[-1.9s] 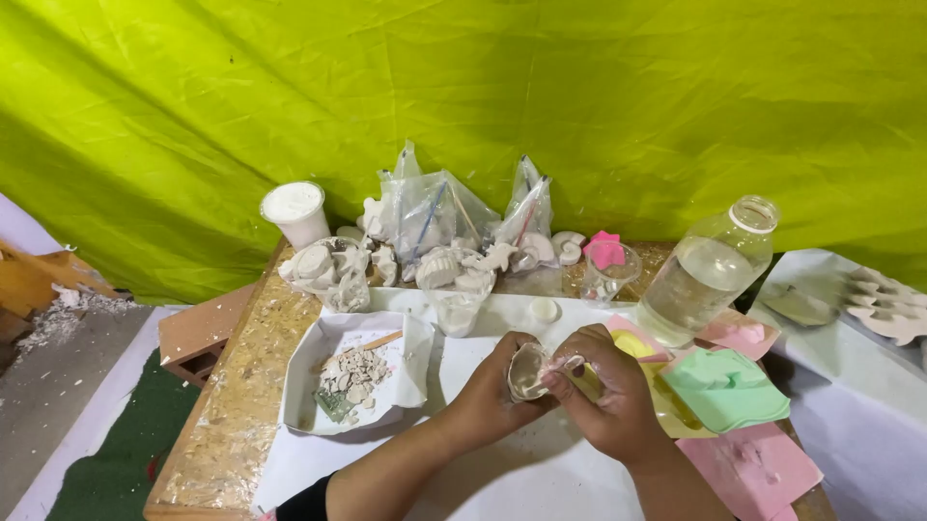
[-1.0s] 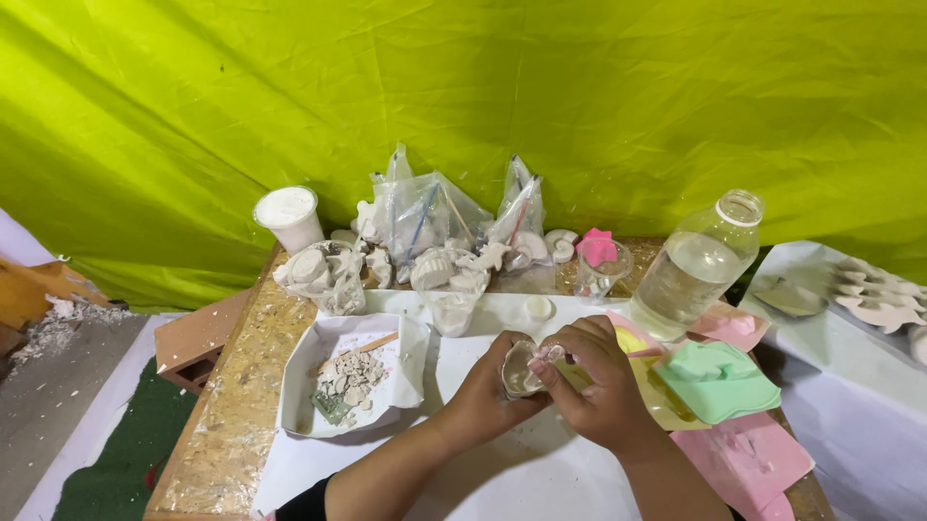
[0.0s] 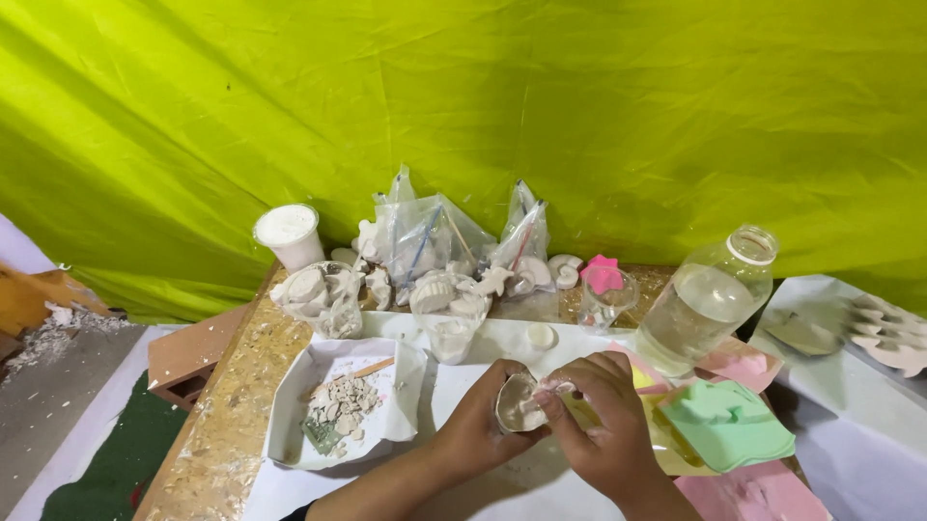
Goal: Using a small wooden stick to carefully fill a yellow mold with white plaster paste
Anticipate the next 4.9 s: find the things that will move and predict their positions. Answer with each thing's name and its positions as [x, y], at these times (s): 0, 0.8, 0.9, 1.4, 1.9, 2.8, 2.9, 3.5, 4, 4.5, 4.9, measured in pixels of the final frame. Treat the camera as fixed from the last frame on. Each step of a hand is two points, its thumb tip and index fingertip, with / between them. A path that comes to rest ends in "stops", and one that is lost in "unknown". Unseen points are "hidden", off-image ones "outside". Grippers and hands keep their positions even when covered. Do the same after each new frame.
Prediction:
small plaster mixing cup: [519, 404] [515, 406] [514, 408] [518, 410] [519, 411] [517, 415] [519, 413] [517, 415] [514, 417] [512, 419] [523, 425]
small wooden stick: [540, 398] [539, 389] [534, 392] [540, 389] [539, 388] [539, 399] [537, 392] [540, 402] [530, 417] [523, 420] [536, 397]
left hand: [547, 429]/[529, 387] [548, 435]/[528, 393] [547, 438]/[529, 392] [547, 436]/[529, 394] [549, 436]/[527, 398] [550, 440]/[529, 403] [552, 437]/[530, 399] [553, 440]/[533, 404] [543, 442]/[535, 408] [542, 444]/[532, 411] [558, 448]/[538, 410]
right hand: [541, 392]/[547, 394] [534, 389]/[540, 385] [531, 393]/[532, 396] [541, 385]/[545, 386] [539, 388]/[541, 385] [535, 396]/[540, 395] [534, 388]/[539, 386] [530, 398]/[537, 395] [517, 427]/[524, 422] [512, 427]/[514, 426] [526, 398]/[530, 397]

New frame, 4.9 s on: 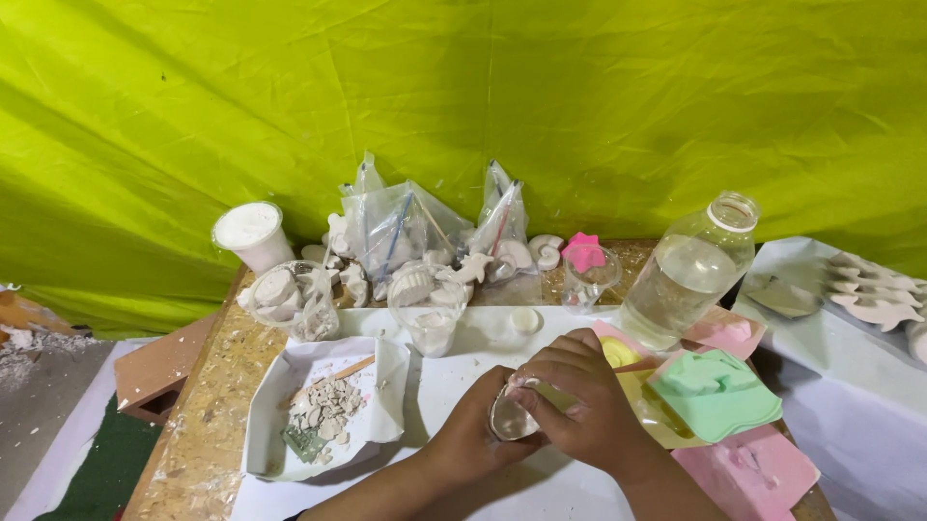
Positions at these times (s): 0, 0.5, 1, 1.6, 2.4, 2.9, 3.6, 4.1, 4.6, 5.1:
small plaster mixing cup: [510, 414] [504, 402] [502, 401] [509, 404] [503, 400] stops
right hand: [510, 388]/[514, 387] [515, 393]/[524, 393] [513, 393]/[521, 390] [523, 387]/[530, 385] [513, 390]/[516, 388] [508, 389]/[514, 388] [504, 407]/[508, 402] stops

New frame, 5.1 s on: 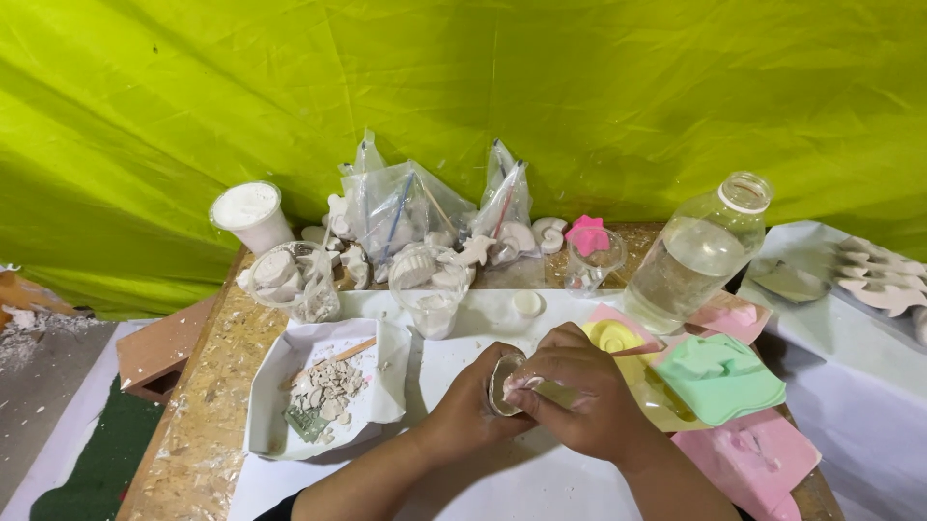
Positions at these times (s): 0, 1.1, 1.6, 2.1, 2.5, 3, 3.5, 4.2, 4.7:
right hand: [508, 392]/[510, 388] [508, 396]/[510, 390] [505, 395]/[506, 392] [509, 380]/[511, 377] [515, 378]/[522, 379] [510, 388]/[516, 382] [506, 405]/[514, 395] [513, 398]/[519, 388] [524, 372]/[530, 367]

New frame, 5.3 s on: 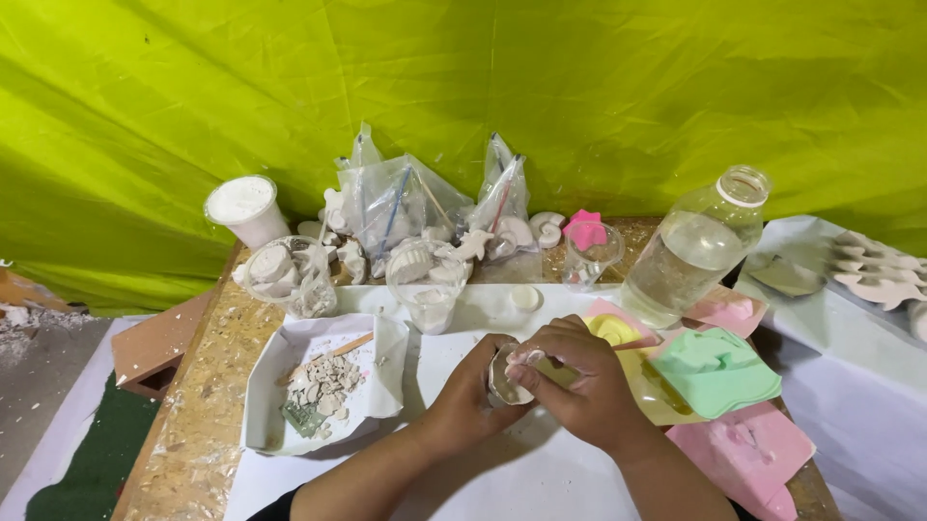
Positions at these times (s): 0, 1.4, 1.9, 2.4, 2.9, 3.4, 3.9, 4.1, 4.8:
small wooden stick: [524, 363] [514, 368] [528, 345] [526, 350] [523, 363] [524, 366] [529, 354] [527, 361] [534, 360]
right hand: [509, 371]/[512, 364] [503, 368]/[507, 367] [528, 342]/[537, 341] [519, 353]/[522, 351] [510, 370]/[521, 369] [508, 369]/[508, 368] [519, 353]/[524, 354] [511, 370]/[517, 372] [526, 361]/[529, 358]

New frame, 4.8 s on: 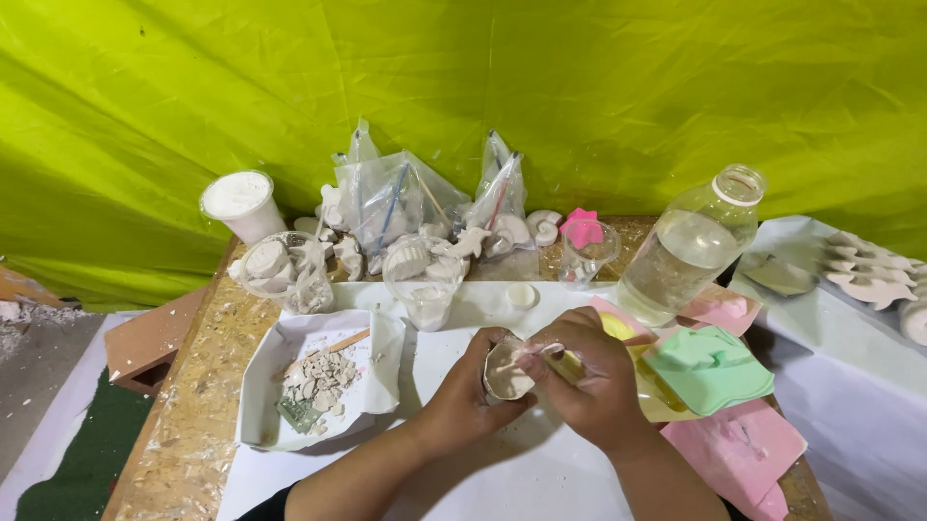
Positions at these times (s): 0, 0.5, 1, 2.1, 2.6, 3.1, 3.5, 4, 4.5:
small plaster mixing cup: [507, 370] [502, 371] [500, 368] [495, 356] [482, 349] [483, 347] [496, 350] [493, 351] [490, 355]
small wooden stick: [530, 356] [520, 365] [515, 364] [522, 334] [505, 324] [511, 323] [538, 339] [526, 350] [524, 350]
yellow silicone mold: [652, 388] [652, 388] [652, 388] [628, 385] [587, 375] [521, 404] [502, 401] stops
left hand: [532, 398]/[516, 348] [533, 398]/[515, 352] [528, 397]/[516, 351] [525, 377]/[504, 337] [515, 367]/[488, 324] [513, 362]/[482, 315] [512, 370]/[497, 321] [492, 377]/[495, 317] [481, 379]/[489, 316]
right hand: [522, 357]/[525, 354] [505, 373]/[513, 366] [499, 367]/[501, 366] [619, 356]/[593, 343] [594, 324]/[589, 301] [526, 340]/[526, 315] [549, 346]/[522, 311] [533, 355]/[524, 351] [528, 351]/[520, 355]

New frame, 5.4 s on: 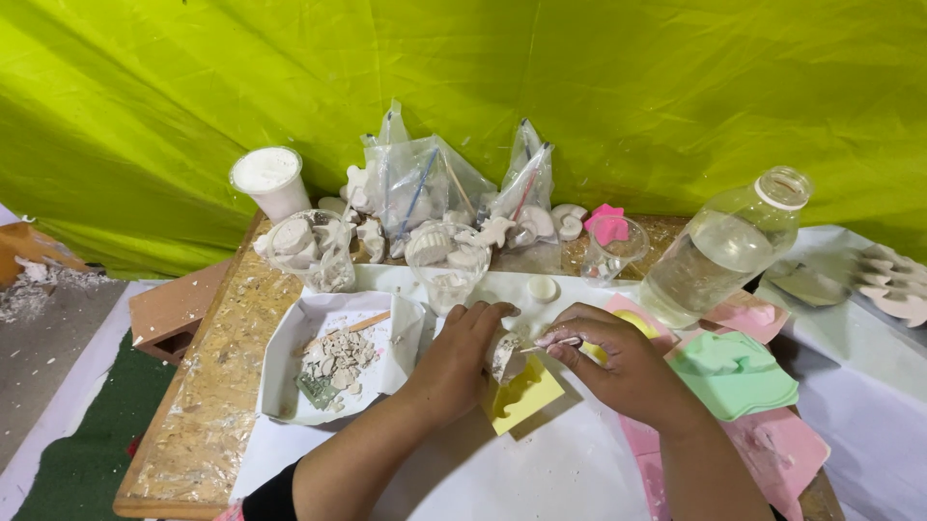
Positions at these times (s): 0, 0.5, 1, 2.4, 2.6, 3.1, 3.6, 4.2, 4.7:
small plaster mixing cup: [505, 357] [509, 362] [512, 369] [519, 370] [521, 375] [521, 375] [517, 377] [515, 382] [514, 388]
small wooden stick: [547, 346] [549, 349] [548, 367] [558, 377] [559, 372] [561, 373] [555, 377] [555, 380] [552, 386]
left hand: [491, 363]/[515, 315] [481, 353]/[516, 317] [492, 351]/[525, 319] [473, 360]/[528, 315] [473, 357]/[537, 320] [469, 361]/[536, 318] [478, 353]/[534, 321] [471, 363]/[537, 328] [470, 364]/[538, 333]
right hand: [550, 348]/[539, 345] [570, 357]/[561, 355] [575, 382]/[562, 375] [589, 388]/[572, 385] [582, 384]/[566, 385] [594, 382]/[577, 383] [576, 389]/[562, 390] [587, 395]/[569, 391] [581, 397]/[565, 395]

